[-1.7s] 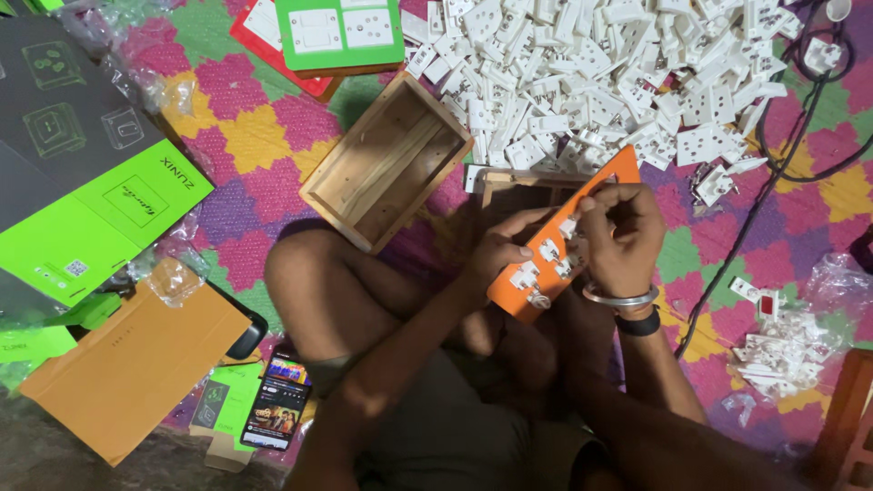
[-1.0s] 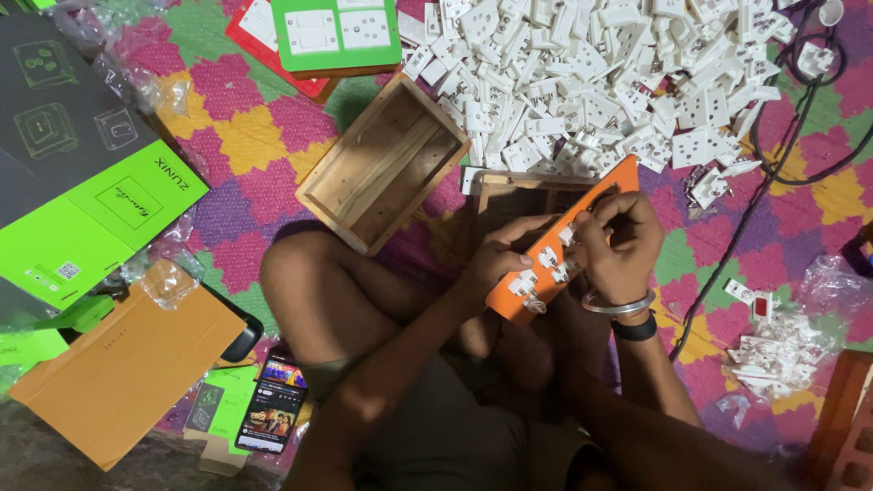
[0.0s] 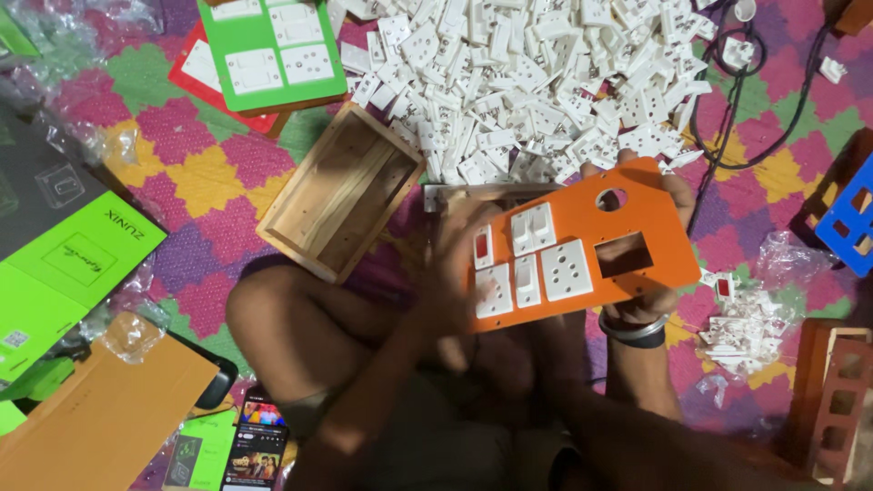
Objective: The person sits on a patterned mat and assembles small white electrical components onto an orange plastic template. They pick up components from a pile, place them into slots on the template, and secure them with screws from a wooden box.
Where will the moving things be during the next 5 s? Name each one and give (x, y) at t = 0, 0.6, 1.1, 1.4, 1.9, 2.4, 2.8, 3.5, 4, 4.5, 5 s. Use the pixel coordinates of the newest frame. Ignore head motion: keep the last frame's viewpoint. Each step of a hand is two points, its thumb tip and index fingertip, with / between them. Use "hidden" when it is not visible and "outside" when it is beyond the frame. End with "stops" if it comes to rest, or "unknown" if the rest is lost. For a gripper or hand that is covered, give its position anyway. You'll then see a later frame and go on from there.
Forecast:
orange plastic switchboard plate: (580, 245) (512, 221) (417, 154) (424, 159) (452, 182) (455, 192) (447, 183) (335, 135) (355, 134) (385, 144) (457, 187)
small white switch: hidden hidden hidden (529, 38) (549, 169) (510, 197) (504, 186) (384, 117) (407, 117) (439, 135) (510, 196)
small white switch: hidden hidden hidden hidden hidden hidden hidden hidden hidden (542, 143) (558, 228)
left hand: (498, 282)/(489, 213) (399, 204)/(436, 192) (298, 172)/(340, 142) (317, 169)/(360, 144) (348, 181)/(389, 160) (351, 193)/(405, 164) (340, 190)/(391, 165) (226, 192)/(259, 148) (248, 184)/(287, 144) (272, 183)/(315, 143) (354, 191)/(391, 168)
right hand: (680, 248)/(667, 177) (610, 272)/(602, 220) (554, 45)/(559, 25) (525, 55)/(546, 48) (541, 184)/(562, 177) (506, 211)/(524, 205) (503, 204)/(519, 197) (460, 107)/(468, 108) (457, 89)/(459, 72) (561, 136)/(556, 133) (554, 235)/(563, 215)

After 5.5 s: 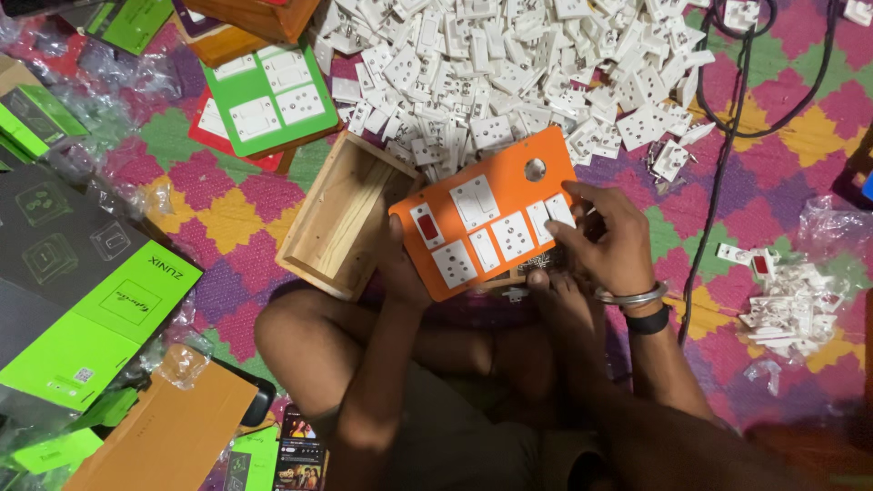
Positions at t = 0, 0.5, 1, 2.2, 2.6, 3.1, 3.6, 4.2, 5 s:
orange plastic switchboard plate: (486, 214) (484, 213) (445, 178) (475, 203) (476, 206) (460, 188) (459, 189) (474, 203) (458, 190)
small white switch: (540, 222) (538, 219) (496, 179) (529, 209) (529, 211) (511, 188) (510, 190) (525, 205) (507, 187)
small white switch: (561, 213) (555, 210) (511, 167) (544, 199) (544, 202) (527, 179) (524, 180) (540, 196) (521, 177)
left hand: (388, 217)/(434, 194) (387, 218)/(434, 193) (343, 208)/(382, 177) (380, 214)/(418, 192) (380, 216)/(420, 193) (358, 209)/(395, 181) (363, 208)/(397, 183) (380, 212)/(416, 187) (362, 208)/(402, 182)
right hand: (552, 225)/(571, 188) (559, 220)/(568, 210) (548, 231)/(553, 219) (569, 220)/(563, 212) (563, 223)/(566, 215) (556, 216)/(561, 207) (533, 239)/(529, 229) (546, 229)/(540, 220) (521, 245)/(522, 230)

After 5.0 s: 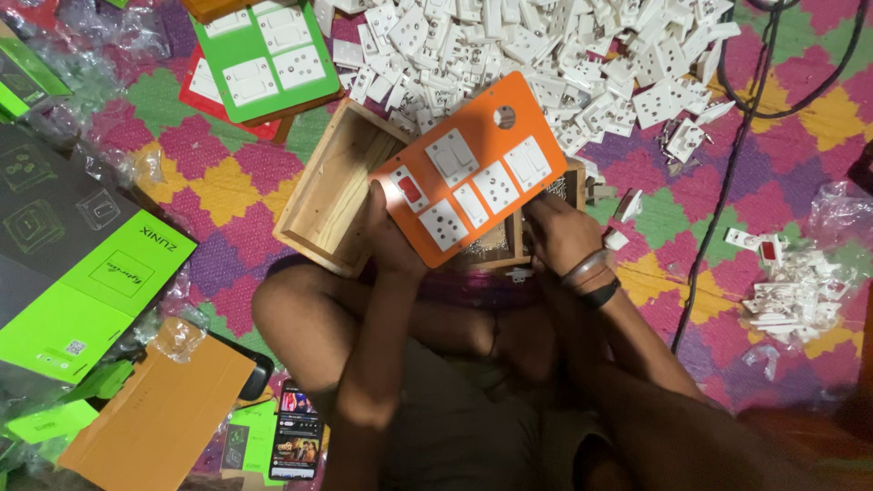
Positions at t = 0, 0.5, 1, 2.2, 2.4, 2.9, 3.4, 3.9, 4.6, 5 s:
orange plastic switchboard plate: (469, 169) (480, 183) (500, 199) (467, 175) (468, 175) (472, 176) (476, 179) (492, 195) stops
small white switch: (520, 168) (533, 187) (552, 212) (519, 178) (520, 178) (523, 181) (528, 184) (546, 208) (555, 206) (555, 207)
small white switch: (535, 157) (548, 177) (568, 205) (534, 167) (535, 168) (538, 171) (543, 174) (559, 201) (573, 197) (572, 199)
left hand: (369, 185)/(410, 160) (387, 186)/(424, 163) (406, 197)/(442, 182) (367, 185)/(406, 158) (370, 185)/(405, 161) (377, 184)/(408, 161) (384, 184)/(413, 162) (399, 192)/(432, 171) (403, 178)/(453, 164) (411, 179)/(458, 167)
right hand: (531, 228)/(532, 213) (567, 218)/(575, 213) (581, 195)/(577, 190) (529, 226)/(534, 222) (546, 225)/(543, 217) (567, 223)/(563, 217) (571, 221)/(564, 211) (561, 197)/(557, 189) (555, 196)/(565, 157) (555, 190)/(571, 161)

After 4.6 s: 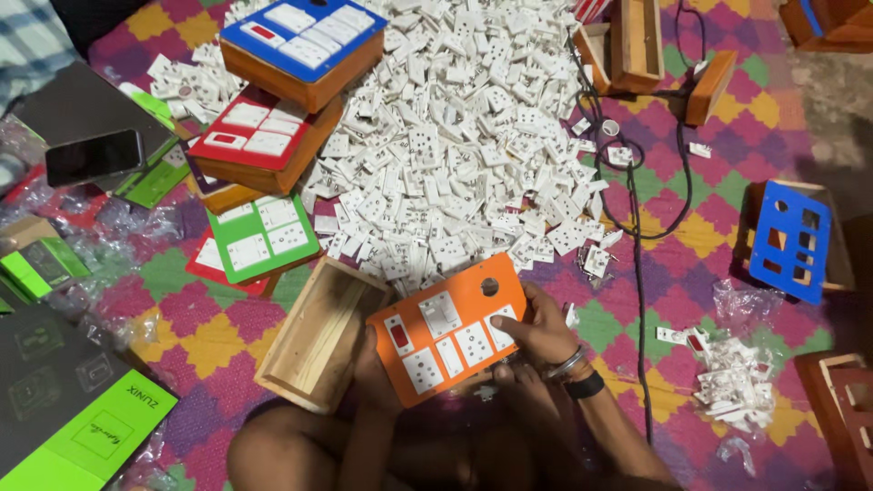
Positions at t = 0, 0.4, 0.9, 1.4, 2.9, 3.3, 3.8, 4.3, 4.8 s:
orange plastic switchboard plate: (449, 329) (450, 332) (454, 332) (456, 320) (480, 375) (466, 365) (418, 358) (353, 355) (381, 343)
small white switch: (496, 331) (498, 333) (500, 336) (499, 313) (450, 318) (449, 322) (393, 317) (320, 322) (353, 301)
small white switch: (509, 322) (509, 324) (512, 326) (513, 305) hidden (449, 305) (393, 302) (318, 306) (351, 287)
left hand: (368, 326)/(409, 309) (375, 327)/(413, 312) (385, 327)/(418, 314) (392, 324)/(378, 304) (433, 370)/(439, 317) (420, 365)/(448, 338) (377, 373)/(407, 341) (294, 377)/(323, 341) (321, 348)/(352, 325)
right hand: (494, 323)/(496, 292) (495, 318)/(502, 294) (498, 321)/(507, 297) (536, 300)/(531, 279) (420, 277)/(420, 277) (477, 271)/(489, 296) (488, 271)/(485, 277) (435, 374)/(422, 339) (447, 371)/(436, 361)

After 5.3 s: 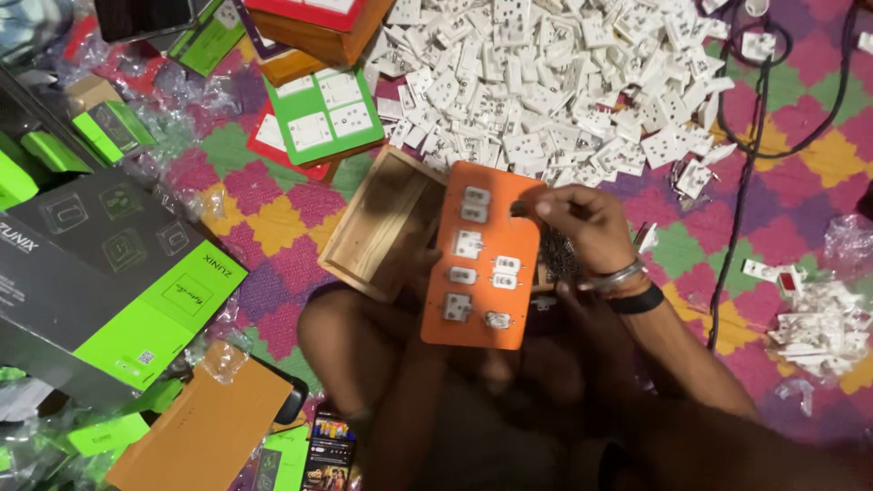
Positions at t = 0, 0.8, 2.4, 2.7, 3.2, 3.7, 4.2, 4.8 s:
orange plastic switchboard plate: (483, 256) (500, 267) (480, 276) (461, 275) (462, 254) (468, 286) (488, 270) (440, 236)
small white switch: (473, 213) (503, 227) (473, 229) (447, 233) (449, 208) (458, 235) (484, 221) (416, 187)
small white switch: (476, 196) (507, 210) (478, 210) (451, 215) (453, 189) (462, 221) (488, 208) (416, 172)
left hand: (447, 269)/(483, 246) (455, 269)/(481, 238) (421, 270)/(457, 237) (408, 272)/(443, 240) (402, 284)/(436, 254) (415, 241)/(444, 221) (429, 226)/(456, 212) (430, 234)/(456, 220)
right hand: (541, 208)/(539, 202) (526, 213)/(525, 217) (511, 223)/(511, 217) (503, 250)/(508, 245) (508, 231)/(503, 229) (501, 245)/(496, 227) (523, 234)/(518, 214) (523, 262)/(517, 245)

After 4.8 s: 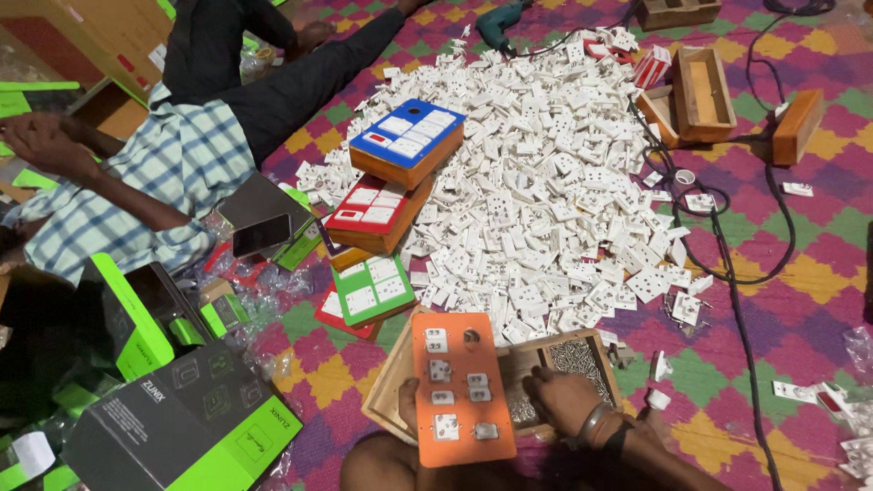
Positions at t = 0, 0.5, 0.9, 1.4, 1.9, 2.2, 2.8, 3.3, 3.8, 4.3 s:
orange plastic switchboard plate: (461, 389) (482, 397) (481, 422) (515, 408) (522, 414) (524, 411) (524, 412) (520, 412) (518, 406) (461, 399)
small white switch: (436, 346) (463, 353) (459, 377) (506, 366) (516, 373) (517, 370) (516, 367) (511, 366) (509, 366) (436, 359)
small white switch: (435, 334) (462, 341) (458, 364) (508, 351) (517, 359) (518, 356) (516, 353) (511, 353) (509, 352) (434, 347)
left hand: (451, 387)/(474, 374) (458, 380)/(480, 368) (455, 374)/(476, 362) (467, 402)/(488, 390) (486, 406)/(515, 394) (491, 405)/(515, 394) (493, 396)/(522, 379) (486, 400)/(518, 388) (477, 405)/(508, 392) (418, 403)/(441, 381)
right hand: (537, 404)/(529, 388) (530, 419)/(530, 416) (541, 435)/(537, 430) (534, 358)/(529, 356) (533, 371)/(530, 375) (533, 372)/(530, 376) (529, 371)/(527, 372) (535, 389)/(528, 370) (530, 387)/(523, 375) (527, 431)/(539, 409)

